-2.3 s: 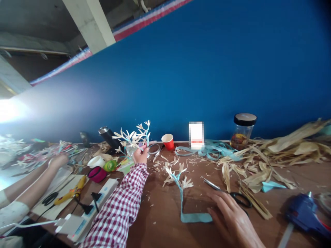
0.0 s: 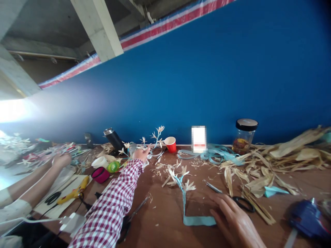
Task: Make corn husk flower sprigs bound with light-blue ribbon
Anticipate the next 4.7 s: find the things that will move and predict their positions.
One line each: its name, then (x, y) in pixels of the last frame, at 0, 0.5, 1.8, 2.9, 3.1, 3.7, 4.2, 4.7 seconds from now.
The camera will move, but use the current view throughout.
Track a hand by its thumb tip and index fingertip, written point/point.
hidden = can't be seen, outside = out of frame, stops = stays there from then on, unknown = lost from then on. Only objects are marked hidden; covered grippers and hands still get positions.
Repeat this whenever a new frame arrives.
corn husk flower sprig with blue ribbon: (181, 182) (181, 182) (181, 182) (180, 183) (181, 185) (178, 186) stops
black-handled scissors: (230, 197) (230, 197) hidden (230, 199) (232, 200) (246, 205) (248, 200) (230, 207)
right hand: (214, 210)/(210, 199) (215, 210)/(210, 201) (218, 216)/(214, 202) (254, 218)/(250, 221) (244, 206)/(238, 207) (253, 214)/(239, 197) (261, 213)/(244, 196) (245, 222)/(227, 202)

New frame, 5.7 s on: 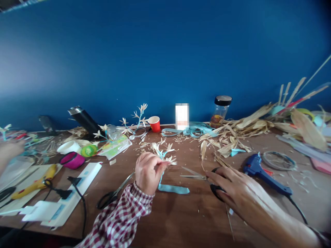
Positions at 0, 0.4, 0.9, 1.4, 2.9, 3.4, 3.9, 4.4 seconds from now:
corn husk flower sprig with blue ribbon: (162, 154) (162, 154) (162, 154) (162, 154) (170, 155) (171, 157) stops
black-handled scissors: (207, 178) (208, 177) (210, 180) hidden (189, 199) (190, 197) stops
left hand: (167, 161)/(164, 165) (184, 173)/(186, 172) (185, 174)/(185, 178) (169, 177)/(170, 180) (179, 173)/(177, 172) (180, 174)/(179, 173) (180, 174)/(179, 173) (181, 173)/(179, 167)
right hand: (221, 185)/(208, 177) (223, 185)/(210, 177) (224, 186)/(214, 182) unknown

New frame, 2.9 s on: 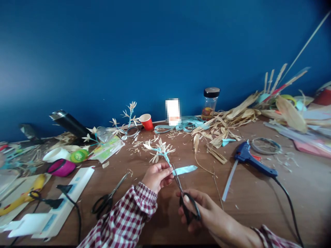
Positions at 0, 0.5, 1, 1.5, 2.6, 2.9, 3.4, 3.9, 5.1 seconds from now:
black-handled scissors: (182, 192) (184, 191) (185, 190) (185, 191) (186, 188) (186, 188) (187, 189) (187, 190) (189, 192)
left hand: (173, 169)/(171, 168) (174, 170)/(173, 169) (174, 169)/(173, 168) (175, 168)/(172, 163) (178, 168)/(178, 169) (179, 169)/(178, 170) (179, 170)/(178, 172) (180, 171)/(179, 173) (180, 172)/(177, 169)
right hand: (183, 194)/(180, 199) (181, 192)/(179, 194) (182, 192)/(180, 197) (182, 192)/(181, 197) (186, 189)/(182, 195) (186, 188)/(184, 196) (188, 189)/(187, 202) (187, 188)/(184, 199) (187, 192)/(188, 202)

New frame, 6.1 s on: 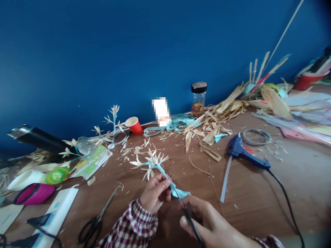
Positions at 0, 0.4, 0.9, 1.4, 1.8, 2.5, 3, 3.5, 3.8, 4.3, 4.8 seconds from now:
corn husk flower sprig with blue ribbon: (153, 163) (153, 163) (153, 164) (154, 164) (154, 164) (151, 164) (152, 163) (150, 164) (150, 166) (133, 171) (134, 178)
black-handled scissors: (186, 207) (186, 208) (185, 204) (182, 203) (182, 202) (181, 201) (182, 201) (187, 196) (196, 175) (193, 180) (181, 171)
left hand: (171, 179)/(168, 182) (173, 179)/(170, 184) (173, 179)/(170, 185) (174, 179)/(171, 186) (174, 180)/(171, 187) (173, 179)/(170, 186) (174, 180)/(171, 187) (174, 179)/(170, 186) (172, 178)/(170, 183) (160, 174)/(162, 175) (174, 177)/(172, 189)

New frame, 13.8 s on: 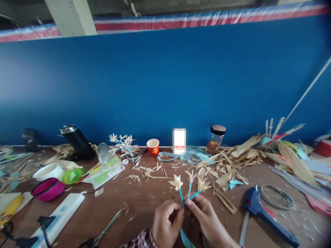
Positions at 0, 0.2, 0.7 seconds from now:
small three-flower corn husk sprig: (189, 189) (184, 185) (174, 179)
left hand: (182, 209)/(184, 217) (177, 203)/(179, 211) (170, 196)/(172, 194)
right hand: (186, 200)/(183, 202) (186, 200)/(183, 200) (195, 195)/(194, 191)

